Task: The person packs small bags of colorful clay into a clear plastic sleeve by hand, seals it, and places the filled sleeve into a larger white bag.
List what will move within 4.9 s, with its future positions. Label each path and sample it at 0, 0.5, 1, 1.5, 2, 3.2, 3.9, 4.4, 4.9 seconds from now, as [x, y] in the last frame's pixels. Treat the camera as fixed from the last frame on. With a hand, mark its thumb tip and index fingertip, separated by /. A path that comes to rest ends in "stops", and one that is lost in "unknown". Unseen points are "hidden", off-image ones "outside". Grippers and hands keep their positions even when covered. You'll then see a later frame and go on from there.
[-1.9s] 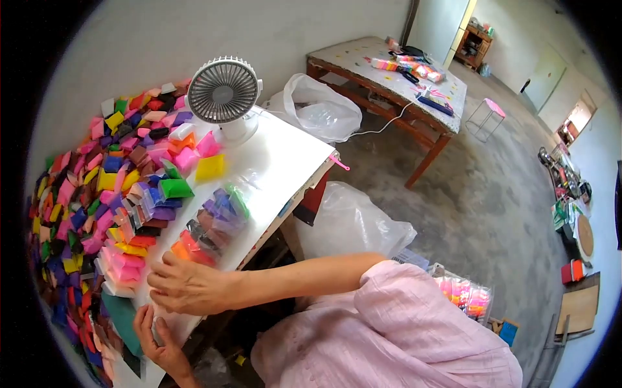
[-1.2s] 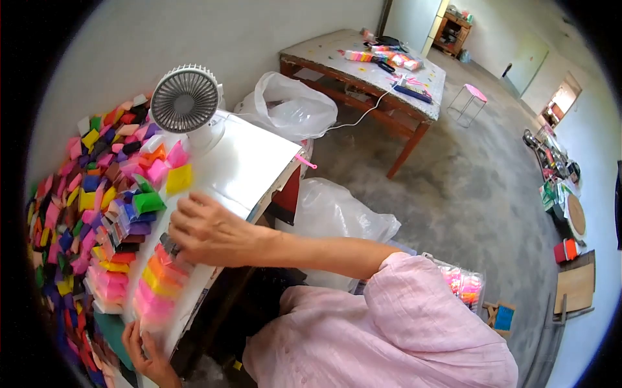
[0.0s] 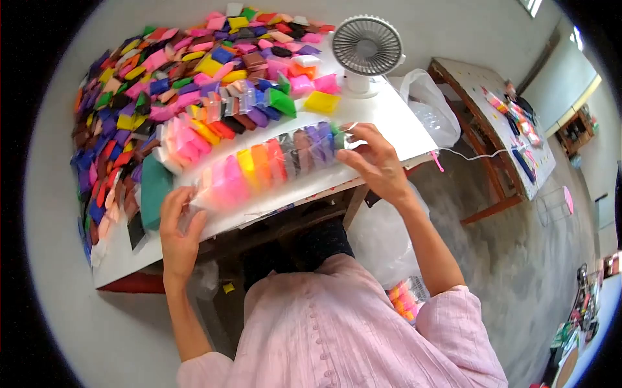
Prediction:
clear sleeve filled with rainbow clay packets: [269, 165] [267, 164] [268, 164] [258, 168] [257, 167] [256, 163] [371, 153] hidden hidden
left hand: [200, 215]/[194, 189] [228, 195]/[220, 168] [217, 195]/[212, 173] [233, 184]/[228, 169] [203, 202]/[198, 186] [191, 202]/[189, 189] [201, 204]/[202, 184] unknown
right hand: [340, 154]/[343, 131] [322, 148]/[322, 128] [342, 142]/[349, 119] [264, 176]/[251, 160] [241, 182]/[232, 158] [235, 193]/[237, 175] [382, 160]/[368, 117] unknown

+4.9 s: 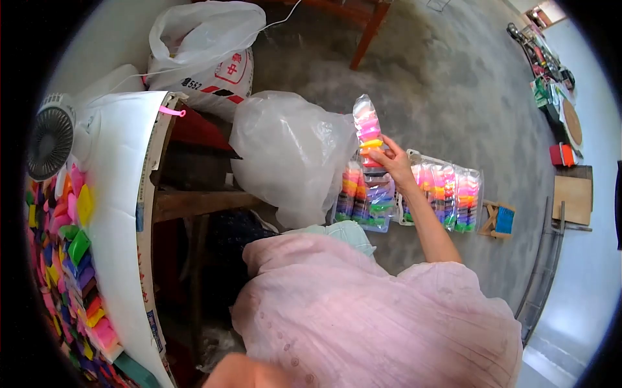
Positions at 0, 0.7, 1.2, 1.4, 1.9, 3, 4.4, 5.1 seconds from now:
clear sleeve filled with rainbow clay packets: hidden [382, 179] [372, 195] [368, 197] [360, 197] [360, 197] hidden hidden

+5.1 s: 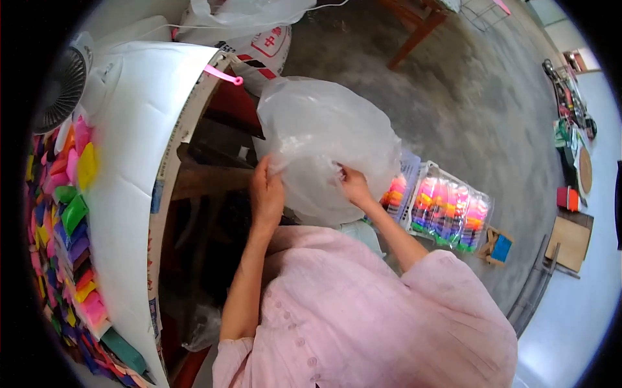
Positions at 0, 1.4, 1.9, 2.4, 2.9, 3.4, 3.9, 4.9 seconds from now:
large translucent white plastic bag: [326, 147] [270, 201] stops
clear plastic sleeve: hidden [386, 148] [159, 247] [110, 312] [109, 330] [121, 321] [114, 310] [121, 315]
left hand: [275, 169]/[276, 155] [350, 332]/[281, 273] [175, 350]/[184, 328] [154, 368]/[146, 349] [187, 387]/[163, 385] [131, 318]/[111, 312] [131, 321]/[119, 321] [136, 336]/[113, 340]
right hand: [332, 180]/[333, 169] [382, 143]/[371, 156] [255, 160]/[229, 169] [127, 315]/[92, 222] [94, 309]/[56, 296] unknown

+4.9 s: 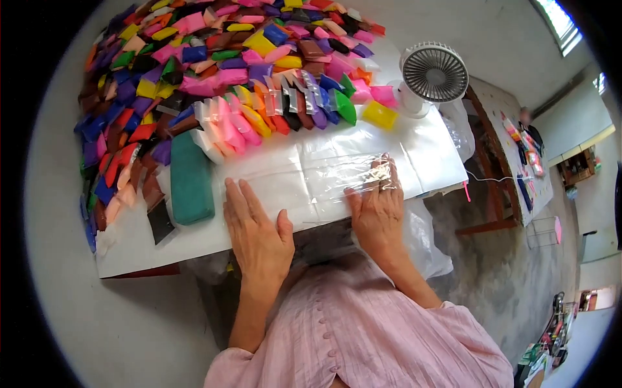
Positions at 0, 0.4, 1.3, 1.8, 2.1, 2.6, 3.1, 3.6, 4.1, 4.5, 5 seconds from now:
clear plastic sleeve: [311, 189] [307, 189] [306, 192] [308, 195] [307, 196] [304, 196] [304, 198] [302, 195] [302, 198] [301, 197] [298, 188]
left hand: [280, 211]/[247, 178] [280, 211]/[260, 179] [285, 209]/[264, 178] [283, 210]/[270, 182] [313, 218]/[300, 184] [303, 197]/[289, 171] [303, 217]/[292, 187] [292, 238]/[270, 198] [319, 223]/[316, 188] [318, 203]/[318, 174] [320, 204]/[325, 177]
right hand: [349, 190]/[374, 163] [339, 192]/[356, 164] [337, 194]/[355, 160] [336, 197]/[354, 162] [330, 198]/[345, 162] [324, 200]/[339, 163] [322, 203]/[341, 161] [326, 198]/[345, 155] [328, 198]/[341, 158] [341, 192]/[346, 162] [356, 156]/[366, 142]

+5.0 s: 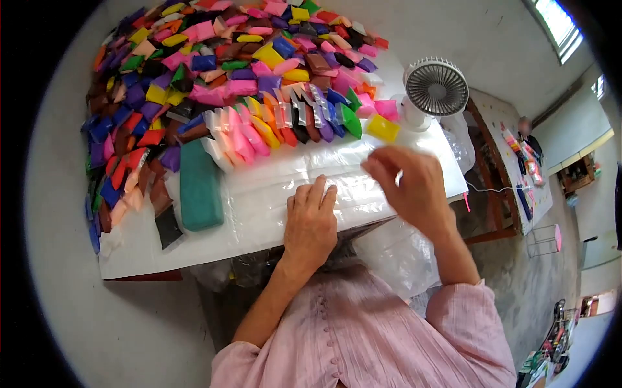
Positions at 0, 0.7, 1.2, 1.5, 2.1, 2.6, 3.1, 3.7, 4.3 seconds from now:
blue and green clay packets: [345, 121] [341, 117] [342, 113] [342, 113] [363, 211] [368, 194] [373, 185] [375, 178] [374, 177]
left hand: [326, 214]/[332, 189] [327, 215]/[329, 189] [325, 214]/[330, 189] [327, 214]/[330, 184] [325, 214]/[343, 173] [327, 213]/[336, 183] [335, 223]/[353, 190] [336, 226]/[350, 190] [338, 222]/[344, 194]
right hand: [364, 169]/[373, 156] [328, 119]/[359, 115] [339, 119]/[361, 123] [342, 117]/[360, 119] [366, 221]/[376, 193] [370, 212]/[391, 185] [368, 200]/[402, 182] [369, 190]/[406, 164] [368, 190]/[400, 159]

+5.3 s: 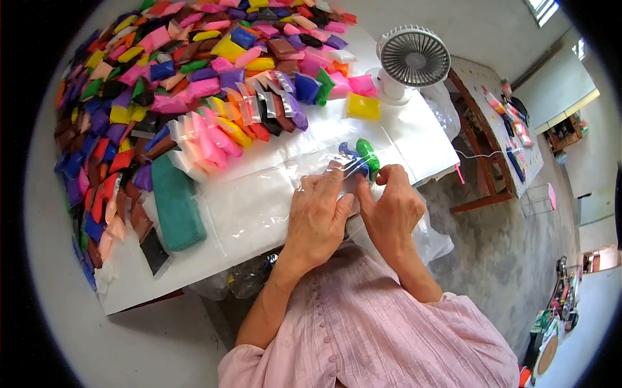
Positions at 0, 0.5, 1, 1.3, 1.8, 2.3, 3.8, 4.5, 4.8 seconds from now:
brown and purple clay packets: hidden hidden hidden hidden hidden [289, 114] [377, 179] [371, 188] [369, 189]
left hand: [350, 200]/[341, 165] [346, 204]/[342, 170] [345, 188]/[339, 159] [348, 190]/[344, 162] [348, 198]/[345, 169] [351, 201]/[343, 165] [347, 202]/[343, 169] [334, 202]/[341, 164] [329, 195]/[332, 156]
right hand: [361, 181]/[382, 173] [358, 174]/[378, 166] [358, 175]/[377, 163] [360, 182]/[378, 165] [363, 171]/[380, 157] [265, 105]/[304, 115] [371, 184]/[375, 171] [373, 192]/[372, 184] [366, 196]/[375, 182]

